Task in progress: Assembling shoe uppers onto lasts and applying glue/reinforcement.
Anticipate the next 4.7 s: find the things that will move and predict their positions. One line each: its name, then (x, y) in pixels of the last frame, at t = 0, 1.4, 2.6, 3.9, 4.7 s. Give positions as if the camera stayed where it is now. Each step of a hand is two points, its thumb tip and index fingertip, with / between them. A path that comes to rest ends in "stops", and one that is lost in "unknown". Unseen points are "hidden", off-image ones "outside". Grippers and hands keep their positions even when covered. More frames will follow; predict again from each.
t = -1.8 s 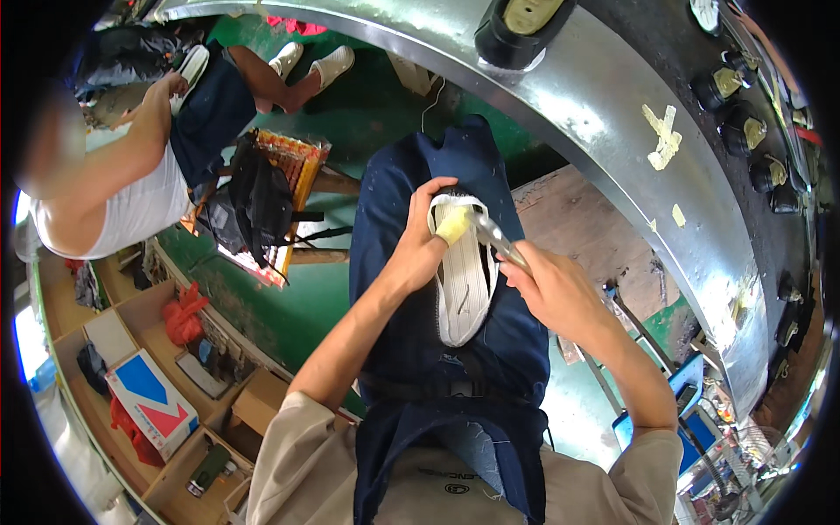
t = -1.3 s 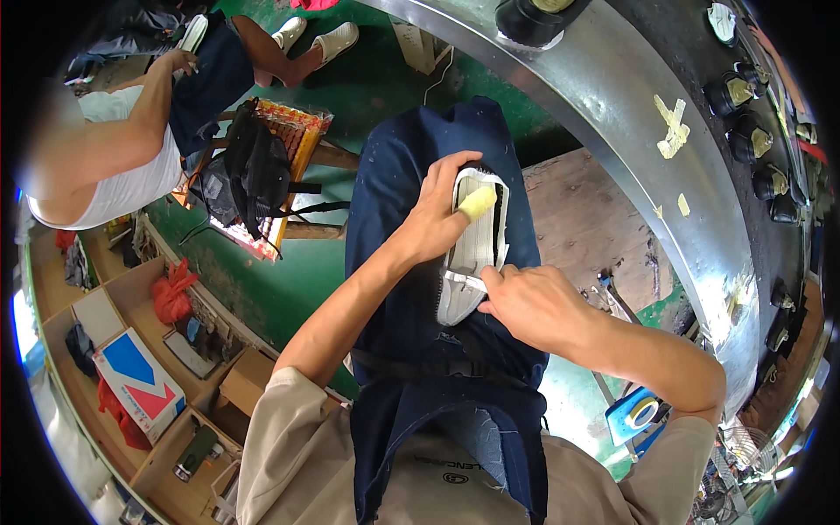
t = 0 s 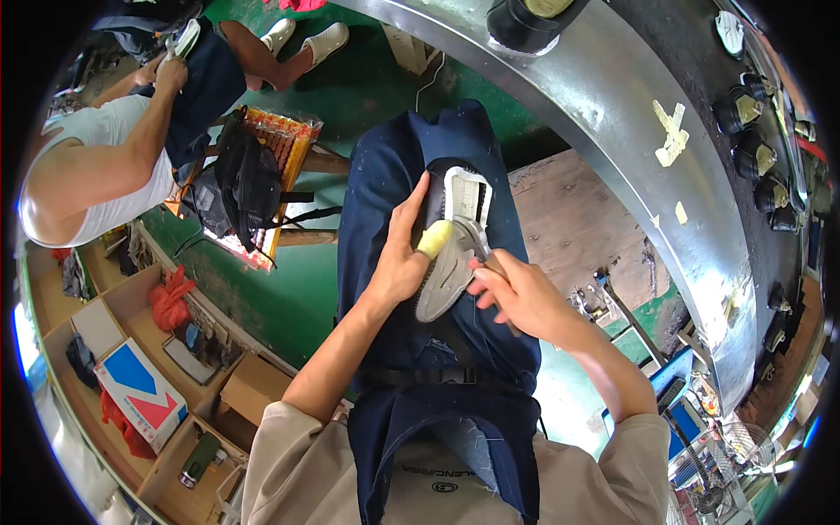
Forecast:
black shoe on last with white insole: (450, 239) (447, 225) stops
metal lasting pliers: (483, 255) (528, 230) (458, 254) (453, 302) (461, 228)
left hand: (436, 237)/(421, 175) (398, 204)/(419, 198) (424, 231)/(420, 196) (425, 250)/(408, 187) (416, 199)/(426, 172)
right hand: (477, 276)/(480, 272) (515, 255)/(505, 238) (450, 267)/(472, 267) (457, 320)/(478, 301) (459, 244)/(464, 254)

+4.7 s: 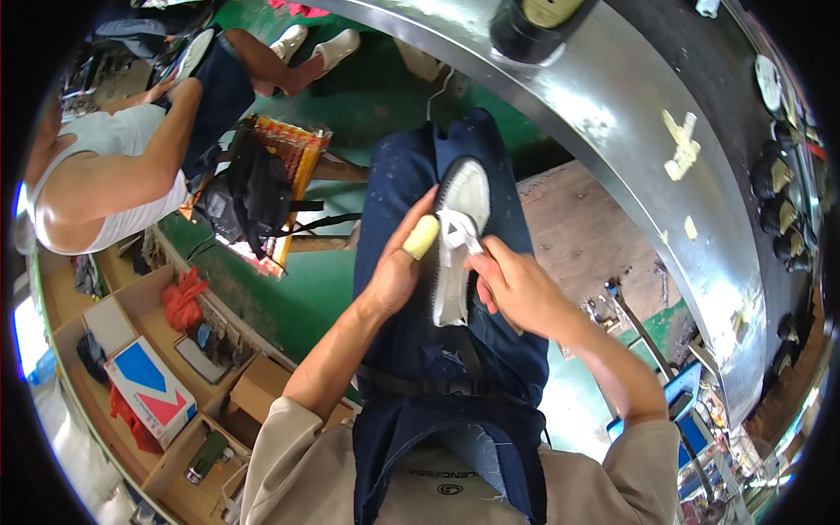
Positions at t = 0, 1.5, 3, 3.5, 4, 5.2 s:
black shoe on last with white insole: (457, 240) (458, 240) (443, 235) (504, 184) (765, 149) (765, 149)
metal lasting pliers: (472, 245) (471, 208) (661, 146) stops
left hand: (426, 220)/(437, 192) (469, 248)/(438, 201) (350, 249)/(437, 249) (459, 199)/(500, 171) (437, 166)/(441, 128) (484, 215)/(499, 178)
right hand: (466, 264)/(473, 272) (470, 224)/(486, 221) (519, 284)/(493, 284) (475, 313)/(545, 216) (762, 143)/(767, 137) (741, 302)/(710, 195)

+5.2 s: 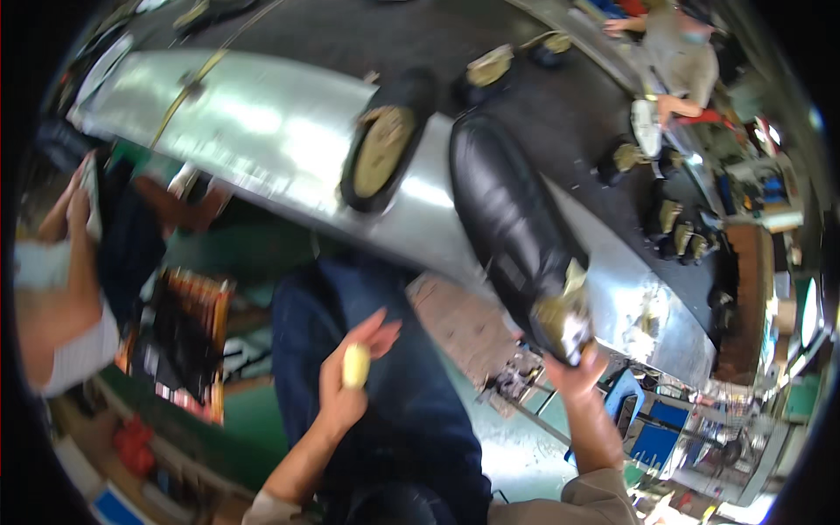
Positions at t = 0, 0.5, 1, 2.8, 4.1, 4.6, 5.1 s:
metal lasting pliers: (527, 222) (527, 222) (527, 222) (387, 358) (359, 324) (383, 354) (372, 392)
black shoe on last with white insole: (522, 236) (340, 409) (373, 397) (353, 374) (353, 374) (344, 376) (355, 374)
left hand: (369, 349)/(377, 313) (315, 388)/(316, 374) (361, 369)/(362, 355) (338, 339)/(336, 308) (337, 343)/(344, 300) (327, 360)/(313, 320) (342, 363)/(330, 321)
right hand: (593, 355)/(562, 267) (361, 460)/(362, 457) (386, 459)/(407, 458) (377, 376)/(366, 376) (366, 356)/(374, 341) (384, 383)/(391, 374) (380, 414)/(382, 409)

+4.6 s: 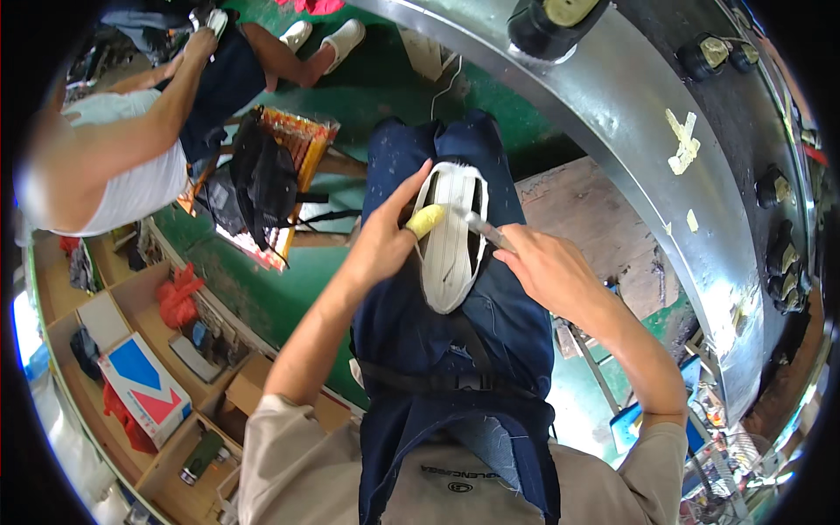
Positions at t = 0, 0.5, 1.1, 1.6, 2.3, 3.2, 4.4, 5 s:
metal lasting pliers: (488, 232) (453, 282) (458, 295) (462, 294) (445, 283) (498, 216) (464, 240) (495, 242)
black shoe on last with white insole: (450, 236) (463, 238) (460, 236) (455, 232) (452, 250) (464, 234) (384, 281) (445, 234)
left hand: (435, 212)/(429, 164) (451, 220)/(449, 170) (431, 241)/(466, 246) (438, 261)/(456, 255) (431, 307)/(404, 247) (457, 214)/(438, 167) (326, 274)/(321, 253) (420, 171)/(442, 173)
right hand: (500, 250)/(510, 244) (480, 292)/(486, 285) (450, 309)/(463, 304) (467, 313)/(494, 310) (460, 295)/(481, 284) (493, 238)/(502, 239) (449, 265)/(472, 245) (487, 273)/(490, 267)

